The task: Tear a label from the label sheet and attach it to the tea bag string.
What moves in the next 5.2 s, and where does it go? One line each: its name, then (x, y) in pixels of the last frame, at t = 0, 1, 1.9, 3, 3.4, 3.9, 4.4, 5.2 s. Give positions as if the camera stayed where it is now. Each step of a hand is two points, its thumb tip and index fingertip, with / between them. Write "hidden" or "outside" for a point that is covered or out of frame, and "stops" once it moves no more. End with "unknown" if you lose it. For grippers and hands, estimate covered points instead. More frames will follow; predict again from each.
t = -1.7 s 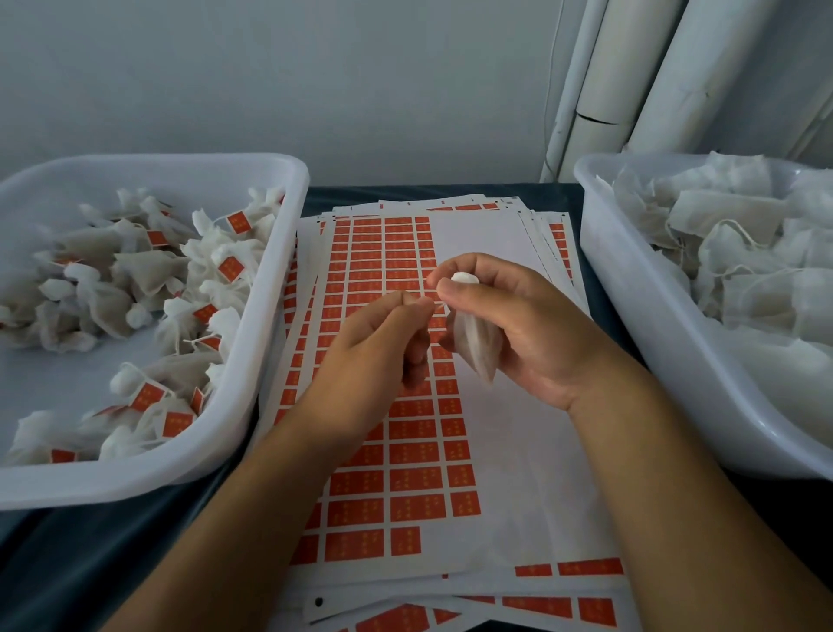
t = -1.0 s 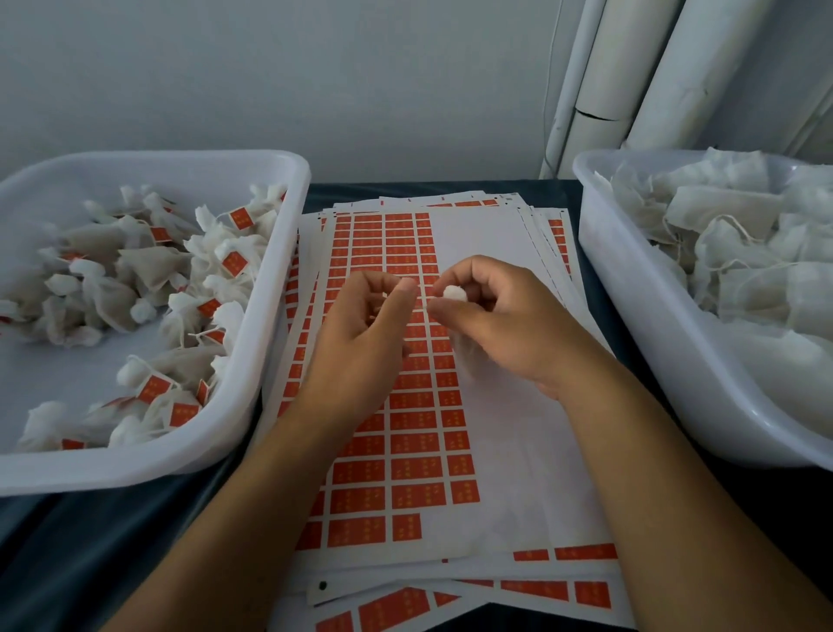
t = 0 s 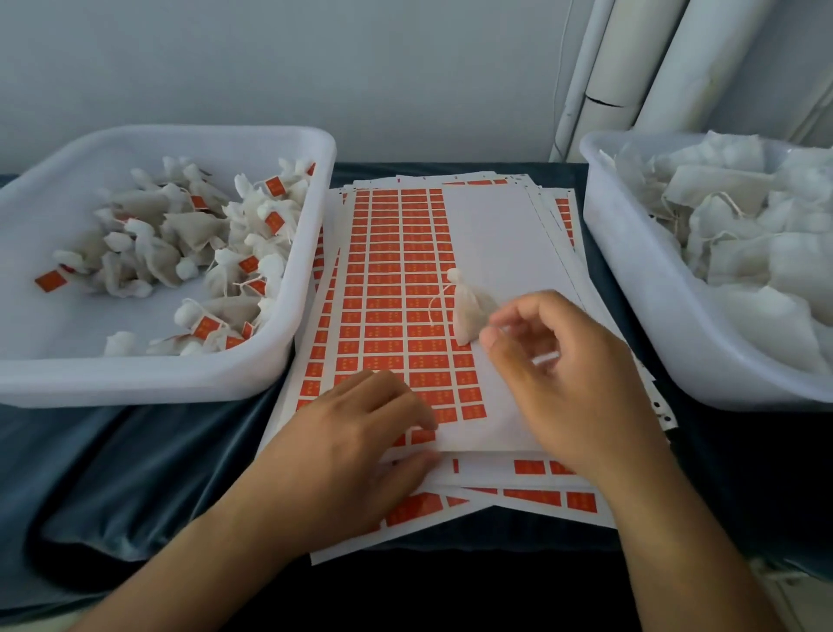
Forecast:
small red label: (416, 437) (400, 415) (370, 427) (377, 426) (349, 391) hidden hidden hidden
left hand: (445, 457)/(446, 430) (435, 424)/(427, 390) (421, 406)/(417, 416) (422, 403)/(412, 422) (394, 368)/(386, 385) (444, 277)/(430, 290) (471, 218)/(455, 223) (469, 248)/(461, 248)
right hand: (487, 331)/(490, 330) (453, 392)/(438, 386) (450, 405)/(438, 387) (447, 403)/(453, 392) (460, 401)/(465, 386) (445, 439)/(436, 482) (482, 200)/(470, 224) (482, 224)/(472, 237)

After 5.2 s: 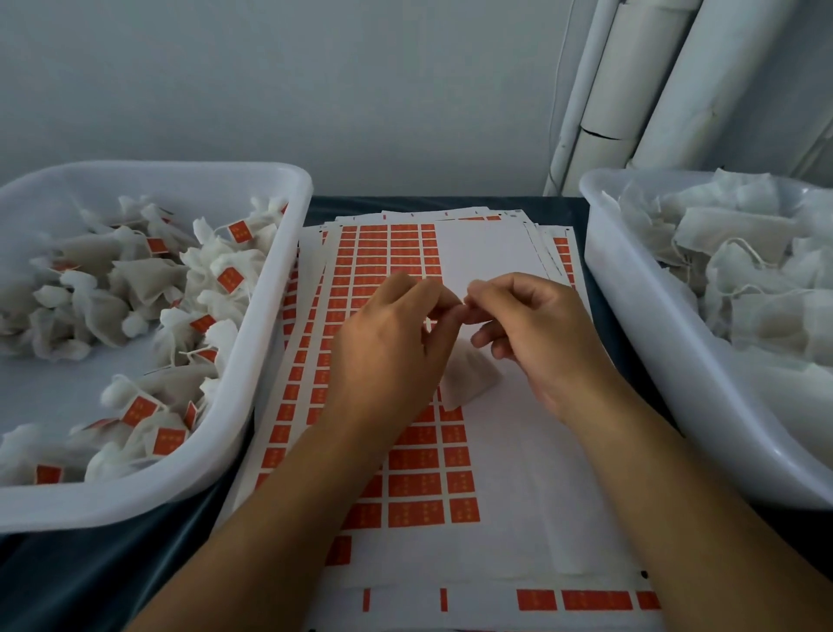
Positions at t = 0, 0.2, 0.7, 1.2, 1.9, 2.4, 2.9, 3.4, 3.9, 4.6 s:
white tea bag with string: (467, 374) (467, 374) (469, 367) (469, 369) (464, 388) (466, 396) (464, 397) (465, 397) (430, 350) (426, 348)
small red label: hidden (463, 293) (467, 289) (474, 282) (464, 304) (462, 316) (457, 314) (451, 314) (454, 288) (469, 296)
left hand: (460, 307)/(451, 305) (465, 312)/(452, 283) (439, 302)/(452, 331) (448, 293)/(468, 304) (465, 326)/(490, 289) (478, 319)/(495, 281) (464, 315)/(469, 254) (473, 316)/(465, 252) (483, 299)/(445, 260) (467, 301)/(465, 301)
right hand: (475, 279)/(464, 293) (483, 276)/(481, 286) (495, 270)/(489, 282) (503, 269)/(495, 277) (487, 298)/(485, 264) (478, 312)/(486, 273) (470, 307)/(484, 273) (469, 303)/(471, 301) (474, 285)/(474, 275) (475, 286)/(487, 257)

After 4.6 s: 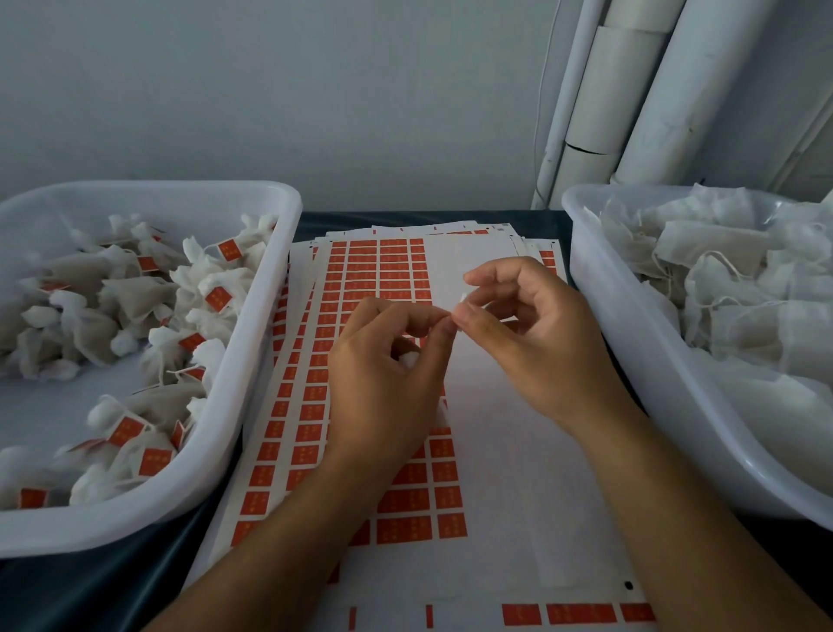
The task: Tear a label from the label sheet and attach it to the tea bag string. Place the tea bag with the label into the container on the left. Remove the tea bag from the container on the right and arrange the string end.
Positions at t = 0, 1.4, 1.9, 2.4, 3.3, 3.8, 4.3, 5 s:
white tea bag with string: (411, 364) (92, 376) (170, 380) (165, 391) stops
white tea bag with string: hidden hidden hidden hidden hidden (671, 262) (463, 275) (428, 347)
small red label: (454, 311) hidden hidden (226, 338) stops
right hand: (458, 303)/(469, 274) (67, 219)/(77, 242) (149, 262)/(147, 276) (326, 167)/(344, 195) (649, 289)/(675, 290) (694, 219)/(693, 205) (484, 186)/(490, 201) (408, 286)/(405, 299)

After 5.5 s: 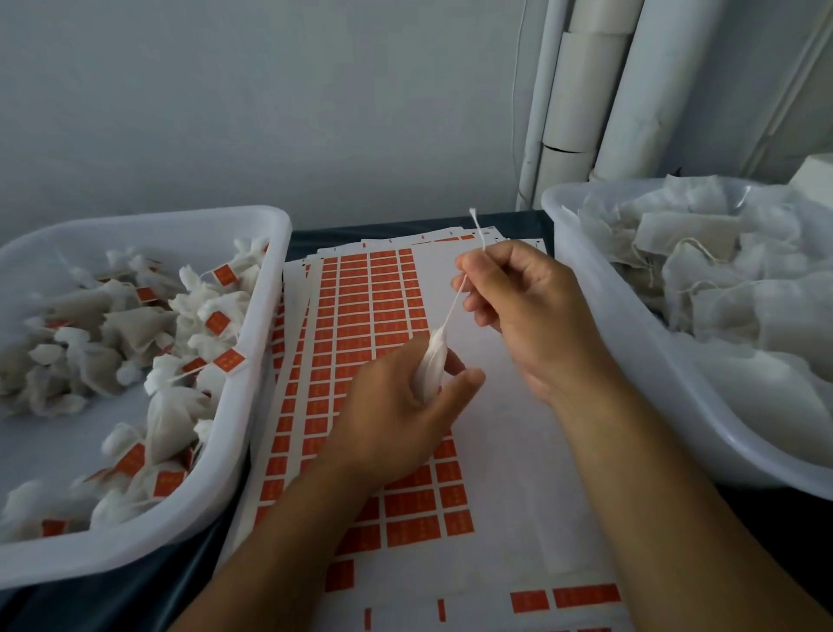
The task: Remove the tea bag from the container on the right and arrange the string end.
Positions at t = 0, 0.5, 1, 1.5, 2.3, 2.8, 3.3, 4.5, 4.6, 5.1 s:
white tea bag with string: (431, 367) (428, 362) (403, 350) (379, 339) (394, 319) (420, 347) (447, 378) (421, 375) stops
left hand: (480, 359)/(460, 372) (468, 361)/(447, 368) (414, 320)/(466, 354) (372, 303)/(427, 327) (412, 317)/(426, 343) (446, 361)/(446, 389) (421, 350)/(448, 398) (382, 335)/(415, 351) (383, 338)/(413, 349) (373, 299)/(421, 334)
right hand: (470, 254)/(458, 267) (459, 258)/(445, 272) (430, 283)/(419, 299) (382, 361)/(384, 373) (439, 283)/(417, 304) (402, 346)/(393, 345) (415, 330)/(397, 331) (392, 368)/(385, 348) (393, 373)/(384, 349) (402, 347)/(399, 341)

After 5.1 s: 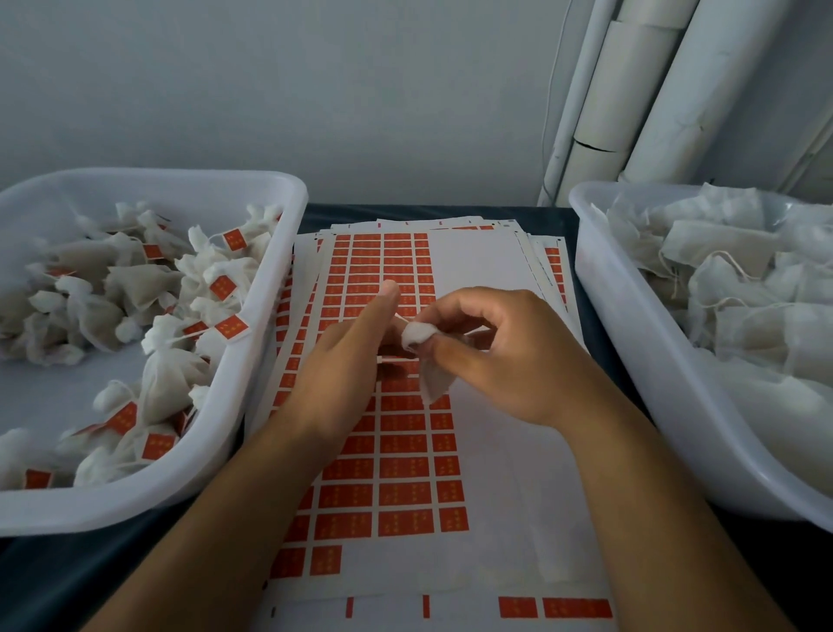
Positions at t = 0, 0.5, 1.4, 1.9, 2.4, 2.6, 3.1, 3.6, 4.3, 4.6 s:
white tea bag with string: (433, 364) (437, 345) (445, 355) (446, 357) (452, 344) (453, 344) (438, 368) (451, 353) (433, 368) (433, 369)
left hand: (388, 279)/(433, 321) (426, 306)/(434, 326) (423, 320)/(419, 304) (423, 320)/(416, 316) (399, 308)/(411, 327) (394, 305)/(413, 322) (386, 307)/(397, 321) (374, 300)/(386, 311) (384, 303)/(407, 288) (383, 296)/(402, 299)
right hand: (412, 332)/(410, 326) (443, 297)/(425, 322) (442, 306)/(416, 330) (437, 307)/(419, 335) (440, 290)/(431, 312) (435, 290)/(433, 306) (420, 324)/(403, 300) (433, 303)/(419, 305) (410, 346)/(405, 311) (404, 353)/(399, 312)

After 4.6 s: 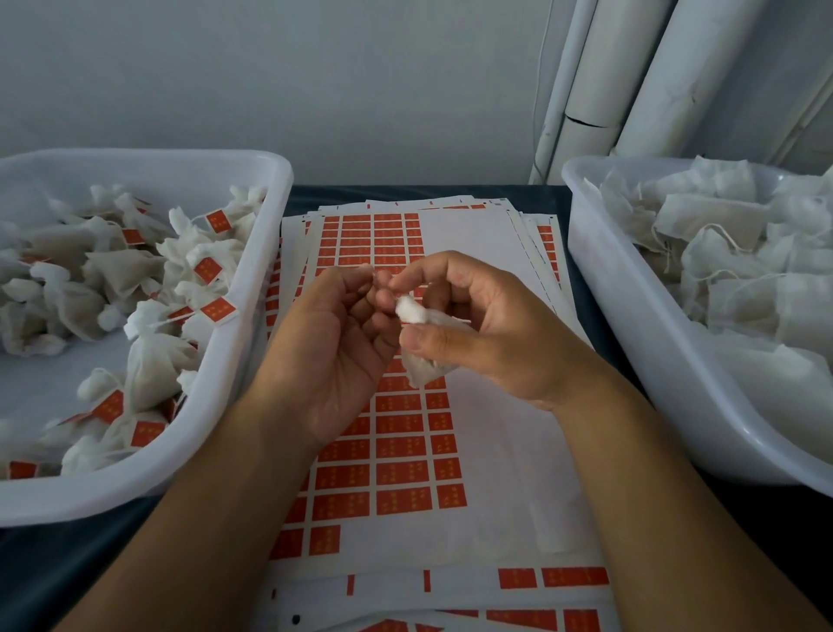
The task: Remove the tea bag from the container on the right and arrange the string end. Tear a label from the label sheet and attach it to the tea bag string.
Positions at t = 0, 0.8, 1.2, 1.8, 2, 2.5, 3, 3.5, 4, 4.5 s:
white tea bag with string: (427, 348) (420, 334) (425, 335) (426, 343) (428, 332) (443, 321) (438, 355) (439, 368) (432, 385) (421, 388)
left hand: (375, 275)/(394, 277) (379, 276)/(389, 270) (366, 271)/(359, 262) (359, 261)/(346, 264) (364, 268)/(361, 265) (374, 274)/(370, 270) (382, 328)/(373, 314) (333, 625)/(337, 515) (332, 598)/(339, 503) (325, 586)/(326, 498)
right hand: (397, 331)/(391, 290) (395, 320)/(403, 280) (398, 311)/(413, 292) (400, 310)/(400, 299) (407, 306)/(413, 294) (431, 279)/(416, 266) (420, 325)/(418, 291) (423, 348)/(432, 297) (410, 403)/(424, 346) (355, 549)/(362, 522)

